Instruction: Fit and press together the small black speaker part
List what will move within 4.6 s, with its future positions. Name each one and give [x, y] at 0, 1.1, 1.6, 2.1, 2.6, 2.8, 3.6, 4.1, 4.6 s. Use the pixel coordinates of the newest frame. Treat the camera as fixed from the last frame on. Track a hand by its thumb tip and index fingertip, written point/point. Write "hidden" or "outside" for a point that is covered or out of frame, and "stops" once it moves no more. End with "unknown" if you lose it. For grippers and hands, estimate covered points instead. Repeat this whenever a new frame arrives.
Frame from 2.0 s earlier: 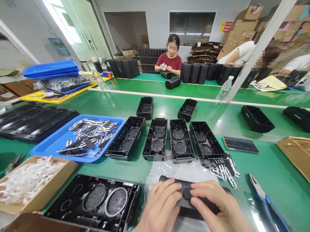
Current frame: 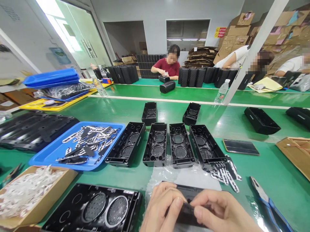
black plastic speaker housing: [189, 203] [191, 203] [193, 203] stops
small black rubber cover: [187, 206] [188, 195] [190, 196] [191, 197] [191, 197] [192, 196] [194, 199] stops
left hand: [178, 201]/[185, 208] [178, 197]/[183, 196] [181, 207]/[187, 200] [180, 206]/[188, 203] [180, 205]/[189, 199] [179, 204]/[189, 199] [180, 206]/[189, 202] [182, 209]/[185, 198] [178, 207]/[188, 201]
right hand: [193, 208]/[191, 212] [198, 202]/[192, 202] [200, 204]/[193, 204] [201, 204]/[194, 206] [201, 205]/[193, 205] [202, 203]/[193, 204] [207, 203]/[199, 190] [208, 205]/[201, 203] [206, 205]/[199, 204]

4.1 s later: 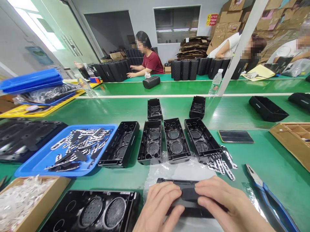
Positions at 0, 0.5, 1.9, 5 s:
black plastic speaker housing: [191, 198] [191, 198] [200, 205] [189, 206]
small black rubber cover: [189, 194] [190, 194] [211, 206] [196, 213]
left hand: [178, 206]/[181, 195] [175, 204]/[185, 197] [200, 207]/[210, 207] unknown
right hand: [204, 199]/[197, 198] [203, 198]/[195, 199] [223, 205]/[216, 200] [211, 207]/[211, 211]

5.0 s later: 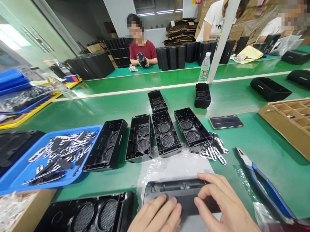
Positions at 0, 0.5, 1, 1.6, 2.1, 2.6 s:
small black rubber cover: [186, 204] [186, 203] [186, 203] [187, 201] [187, 202] [196, 199]
right hand: [202, 196]/[202, 200] [203, 194]/[202, 201] [198, 204]/[195, 195] [201, 197]/[198, 200] [210, 201]/[199, 200] [210, 205]/[204, 203]

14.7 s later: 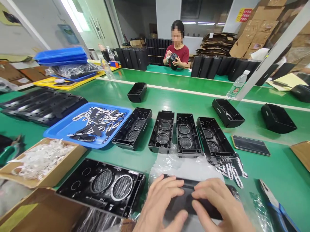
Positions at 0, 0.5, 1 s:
left hand: [179, 208]/[182, 195] [177, 208]/[182, 196] [176, 211]/[181, 186]
right hand: [200, 199]/[195, 200] [197, 200]/[188, 201] [197, 201]/[189, 205]

